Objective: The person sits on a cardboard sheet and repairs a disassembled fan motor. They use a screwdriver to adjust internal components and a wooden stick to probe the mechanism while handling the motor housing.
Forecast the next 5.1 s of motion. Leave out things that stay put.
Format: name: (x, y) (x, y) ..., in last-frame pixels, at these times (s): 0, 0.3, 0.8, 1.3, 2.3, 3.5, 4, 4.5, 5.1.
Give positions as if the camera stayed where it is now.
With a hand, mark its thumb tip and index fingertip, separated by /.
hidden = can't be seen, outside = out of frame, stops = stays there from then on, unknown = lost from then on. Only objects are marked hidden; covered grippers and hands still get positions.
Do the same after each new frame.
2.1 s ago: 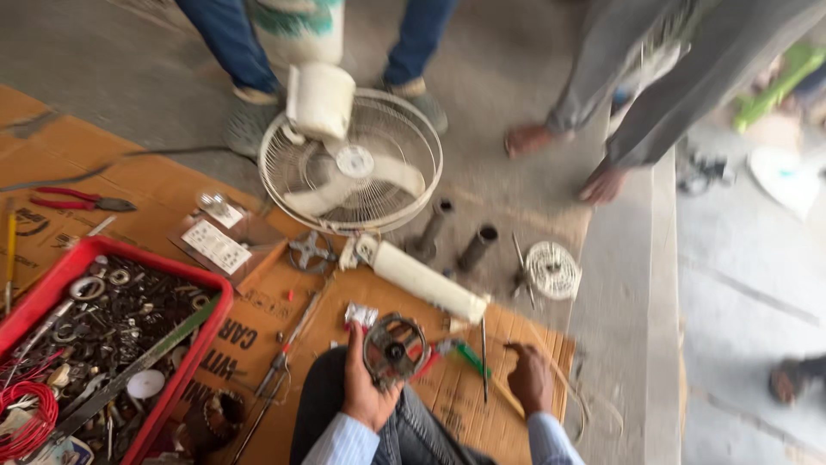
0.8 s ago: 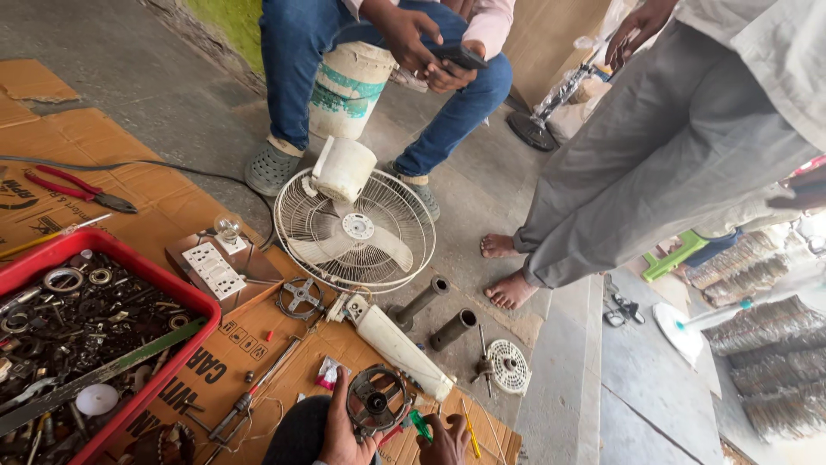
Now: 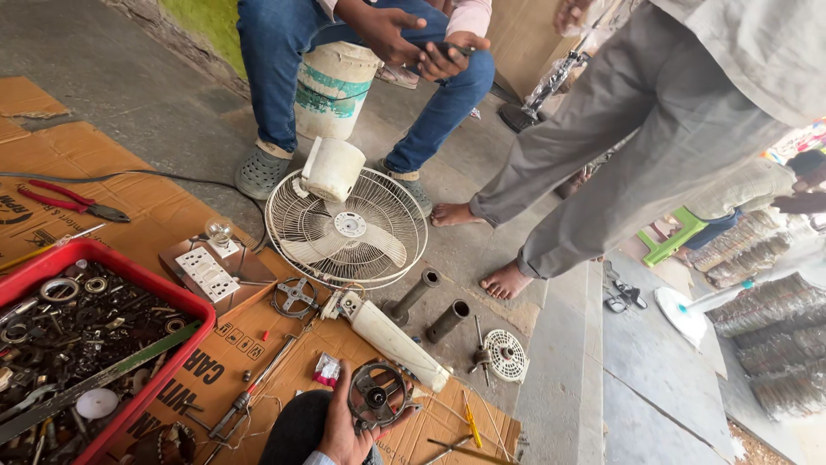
round metal motor housing: (379, 395) (376, 395) (336, 445) (332, 390) (341, 408) stops
long screwdriver with green handle and yellow shaft: (497, 460) (586, 456) outside outside outside outside outside stops
left hand: (338, 363)/(382, 366) (338, 363)/(384, 373) (301, 403)/(350, 412) (301, 370)/(326, 360) (311, 385)/(347, 378) (306, 385)/(345, 379) stops
right hand: (540, 419)/(560, 401) (536, 434)/(553, 407) (527, 449)/(538, 412) outside outside outside outside outside outside

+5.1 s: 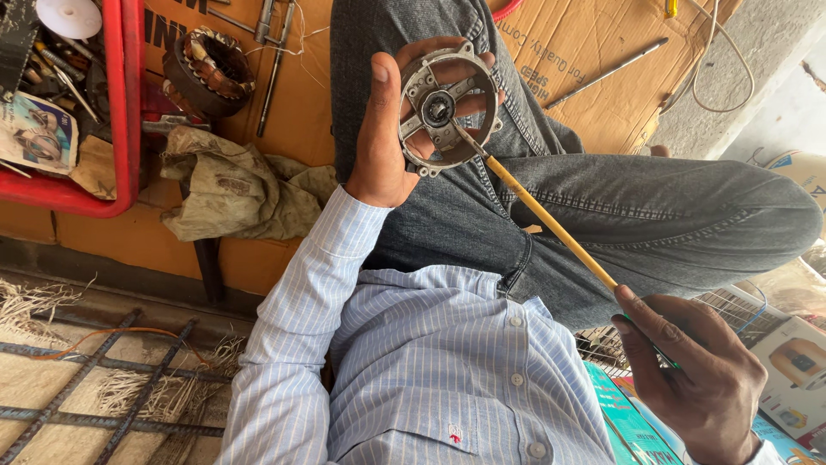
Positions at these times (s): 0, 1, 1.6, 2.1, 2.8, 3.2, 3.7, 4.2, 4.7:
round metal motor housing: (448, 108) (444, 113) (440, 112) (436, 106) (432, 95) (428, 96) (434, 96) (432, 93) (426, 96)
long screwdriver with green handle and yellow shaft: (567, 242) (591, 237) (610, 193) (603, 185) (574, 222) (555, 233) (562, 225) (574, 210) (585, 207)
left hand: (375, 69)/(455, 43) (379, 63)/(461, 51) (413, 62)/(460, 69) (415, 62)/(457, 67) (385, 43)/(445, 40) (381, 45)/(439, 40) (398, 51)/(436, 49) (401, 48)/(435, 44) (386, 46)/(443, 45)
right hand: (621, 320)/(628, 286) (647, 305)/(645, 265) (705, 263)/(680, 217) (699, 249)/(663, 202) (641, 298)/(629, 247) (613, 299)/(603, 259) (628, 293)/(612, 253) (647, 272)/(632, 232) (657, 279)/(650, 233)

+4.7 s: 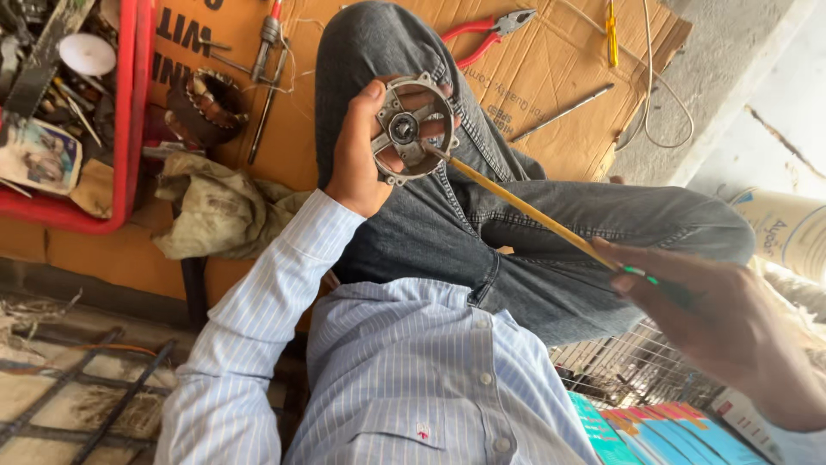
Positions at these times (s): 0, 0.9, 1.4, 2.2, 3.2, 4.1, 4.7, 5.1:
round metal motor housing: (412, 128) (410, 130) (414, 136) (397, 124) (404, 117) (395, 102) (392, 113) (396, 117)
long screwdriver with green handle and yellow shaft: (555, 227) (554, 223) (569, 212) (478, 263) (514, 251) (517, 219) (530, 230) (539, 230)
left hand: (377, 86)/(426, 86) (367, 89)/(419, 80) (381, 95)/(424, 88) (348, 135)/(368, 75) (353, 118)/(378, 73) (350, 110)/(367, 75) (340, 115)/(364, 80) (339, 107)/(373, 81)
right hand: (621, 291)/(613, 250) (621, 284)/(624, 245) (644, 264)/(633, 237) (533, 357)/(515, 317) (569, 328)/(571, 292) (609, 305)/(580, 253) (628, 310)/(605, 265) (622, 301)/(601, 268)

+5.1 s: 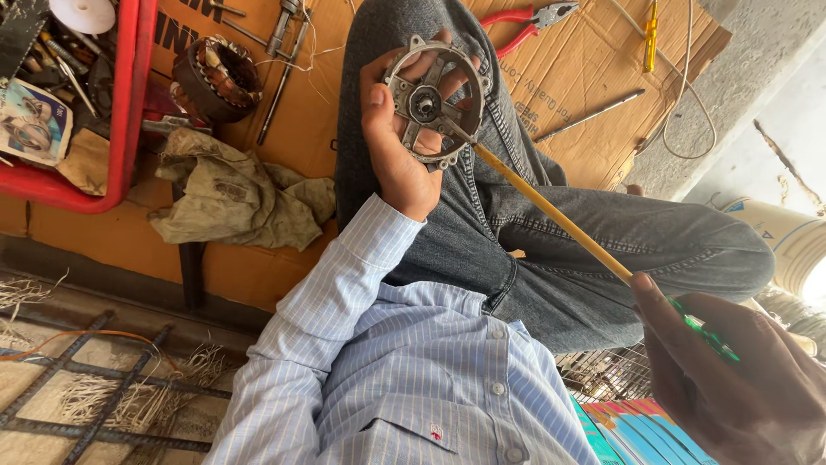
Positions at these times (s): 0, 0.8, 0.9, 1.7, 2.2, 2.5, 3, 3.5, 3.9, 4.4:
round metal motor housing: (432, 102) (440, 100) (441, 102) (455, 105) (548, 39) (539, 67) (541, 65) (531, 71) (540, 67) (549, 77)
long screwdriver with green handle and yellow shaft: (582, 238) (602, 214) (607, 225) (650, 143) (568, 53) outside outside stops
small yellow screwdriver: (650, 36) (650, 36) (650, 36) (650, 36) (650, 36) (651, 34) (652, 31) (588, 83) stops
left hand: (374, 86)/(411, 60) (380, 85)/(421, 60) (383, 88)/(421, 61) (399, 83)/(437, 52) outside (524, 6)/(543, 25) (547, 31)/(537, 27) (510, 57)/(522, 31) (521, 88)/(522, 31) (529, 106)/(554, 20)
right hand: (654, 317)/(642, 283) (691, 317)/(687, 258) (688, 322)/(686, 262) (669, 203)/(687, 180) (570, 75)/(570, 60) (604, 46)/(594, 26) (620, 47)/(645, 25) (570, 108)/(572, 85) (559, 97)/(568, 85) (561, 103)/(567, 90)

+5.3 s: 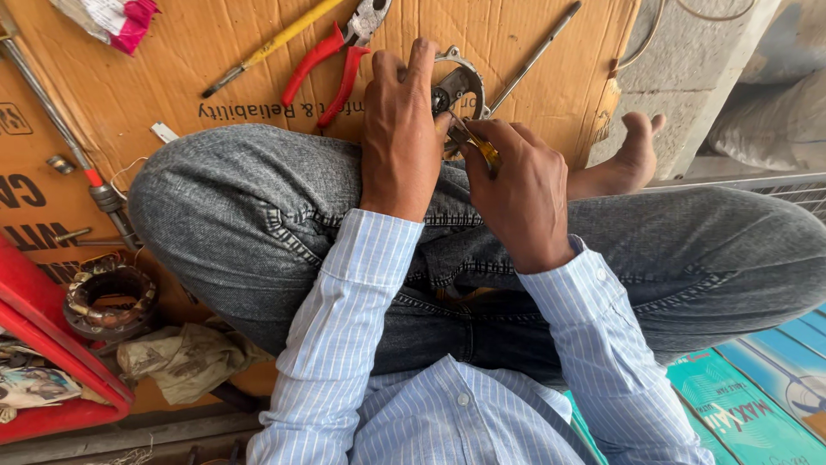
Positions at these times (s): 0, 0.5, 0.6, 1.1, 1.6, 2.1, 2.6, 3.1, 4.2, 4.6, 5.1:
small yellow screwdriver: (479, 143) (471, 131) (470, 131) (470, 132) (459, 123) (452, 113) (489, 161) (478, 144) (457, 108) (482, 155) (495, 143)
left hand: (447, 118)/(426, 38) (447, 116)/(427, 40) (447, 116)/(429, 43) (446, 114)/(427, 43) (444, 114)/(422, 46) (436, 108)/(422, 47) (438, 120)/(422, 48) (446, 116)/(423, 39) (418, 85)/(417, 34) (441, 119)/(418, 53) (434, 109)/(419, 50)
right hand: (467, 145)/(474, 127) (464, 144)/(466, 127) (463, 143)/(465, 127) (462, 143)/(464, 129) (454, 136)/(461, 138) (445, 137)/(457, 141) (463, 140)/(474, 135) (461, 138)/(468, 129) (450, 137)/(451, 127) (466, 132)/(471, 112) (471, 126)/(474, 107)

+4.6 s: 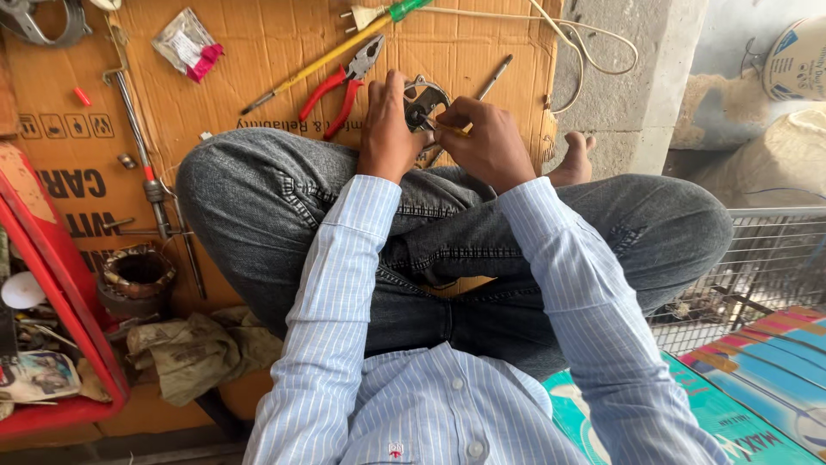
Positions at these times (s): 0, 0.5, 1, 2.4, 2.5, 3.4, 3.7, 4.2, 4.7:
left hand: (426, 138)/(405, 87) (420, 131)/(405, 85) (425, 128)/(403, 86) (426, 130)/(418, 63) (427, 131)/(420, 69) (424, 127)/(418, 74) (425, 128)/(417, 78) stops

